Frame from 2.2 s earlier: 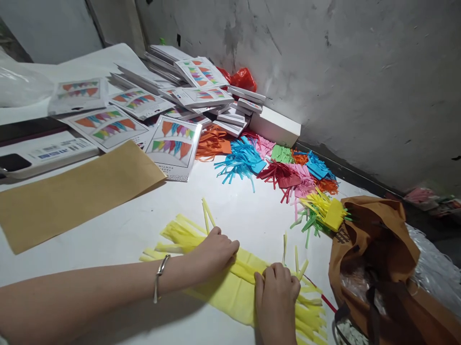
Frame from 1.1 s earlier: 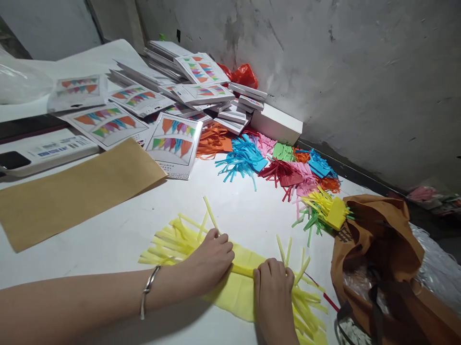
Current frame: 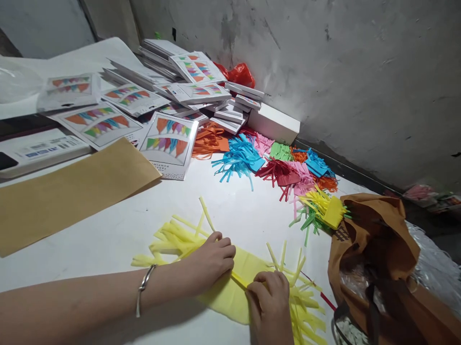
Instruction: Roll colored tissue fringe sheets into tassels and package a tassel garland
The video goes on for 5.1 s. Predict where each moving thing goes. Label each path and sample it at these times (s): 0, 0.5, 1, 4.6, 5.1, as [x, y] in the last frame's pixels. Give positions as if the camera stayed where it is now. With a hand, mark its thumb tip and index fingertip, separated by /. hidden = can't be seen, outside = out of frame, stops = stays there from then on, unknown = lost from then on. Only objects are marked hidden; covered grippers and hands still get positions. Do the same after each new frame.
yellow tissue fringe sheet: [240, 280] [240, 279] [245, 275] hidden [288, 328]
left hand: [229, 265]/[224, 274] [228, 268]/[227, 272] [238, 267]/[231, 274] outside outside

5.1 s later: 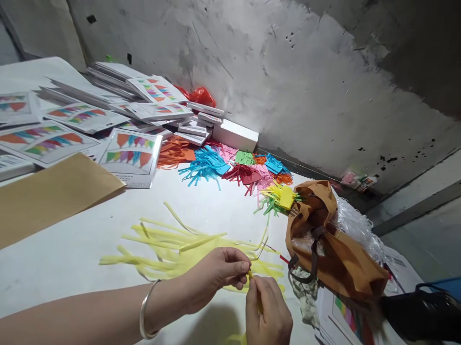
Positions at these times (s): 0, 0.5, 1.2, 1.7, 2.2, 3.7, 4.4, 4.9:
yellow tissue fringe sheet: [251, 284] [246, 291] [245, 296] [243, 313] [156, 270] [75, 239] stops
left hand: [256, 266]/[248, 270] [250, 277]/[238, 280] [249, 276]/[245, 281] [232, 284]/[232, 298] [105, 214]/[107, 215] [184, 263]/[192, 255] [195, 278]/[200, 275] [193, 275]/[196, 278]
right hand: [254, 286]/[248, 284] [247, 288]/[240, 296] [250, 287]/[240, 293] [234, 297]/[229, 294] [228, 296]/[229, 279] [260, 288]/[267, 267] [217, 283]/[212, 278] [216, 282]/[211, 279]

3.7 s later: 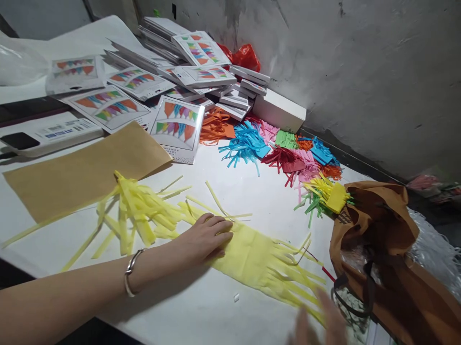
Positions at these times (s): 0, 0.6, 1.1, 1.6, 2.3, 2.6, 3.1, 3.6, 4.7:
yellow tissue fringe sheet: [243, 253] [249, 255] [248, 254] [248, 256] [251, 242] [252, 241] [252, 246] [250, 240] [247, 252]
left hand: [224, 248]/[232, 242] [236, 270]/[240, 269] [234, 266]/[236, 271] unknown
right hand: [304, 304]/[317, 287] [257, 282]/[252, 275] [256, 281]/[251, 276] [255, 283]/[251, 275] [267, 234]/[266, 240] [262, 253]/[254, 252] [263, 255]/[256, 263] [266, 239]/[265, 244] [262, 261]/[257, 267]

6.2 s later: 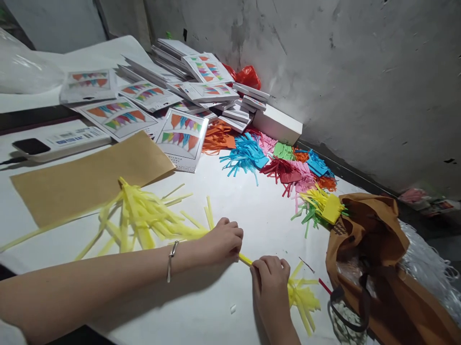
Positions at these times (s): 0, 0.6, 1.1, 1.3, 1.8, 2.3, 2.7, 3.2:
yellow tissue fringe sheet: [246, 260] [250, 263] [249, 258] [248, 267] [247, 296] [256, 294] [291, 304] [290, 309]
left hand: [238, 256]/[234, 256] [239, 250]/[237, 257] [242, 254]/[238, 259] [230, 255]/[226, 267] [307, 306]/[291, 290] [307, 275]/[296, 261] [323, 269]/[319, 276] [306, 268]/[302, 271]
right hand: [258, 265]/[251, 270] [263, 264]/[257, 264] [261, 262]/[253, 267] [289, 274]/[284, 266] [300, 285]/[296, 278] [290, 272]/[297, 255] [313, 276]/[318, 265] [312, 281]/[301, 277]

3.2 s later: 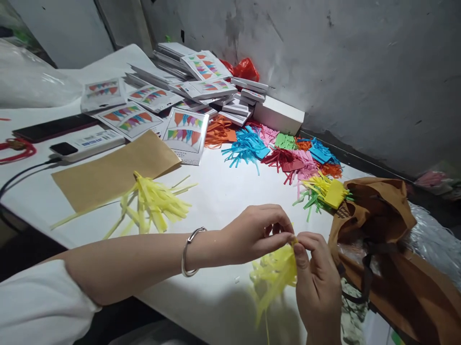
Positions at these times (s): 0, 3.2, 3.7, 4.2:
yellow tissue fringe sheet: [277, 268] hidden [143, 196] hidden
left hand: [292, 235]/[289, 238] [202, 265]/[205, 267] [113, 129]/[130, 135] unknown

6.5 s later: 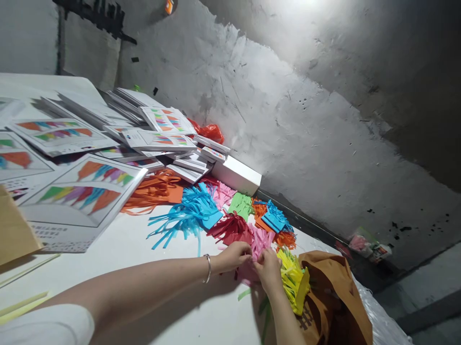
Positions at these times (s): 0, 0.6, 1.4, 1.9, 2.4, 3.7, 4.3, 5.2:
pink tissue fringe sheet: [254, 259] [252, 260] [256, 270] [252, 312] outside hidden hidden outside
stack of pink tissue fringe sheets: [260, 241] [258, 240] [260, 230] [275, 216] [270, 251] stops
left hand: [254, 258]/[253, 255] [255, 246]/[253, 244] [258, 204]/[257, 203] [282, 196]/[280, 195] outside unknown
right hand: [255, 258]/[259, 263] [255, 265]/[253, 248] [272, 287]/[261, 283] unknown

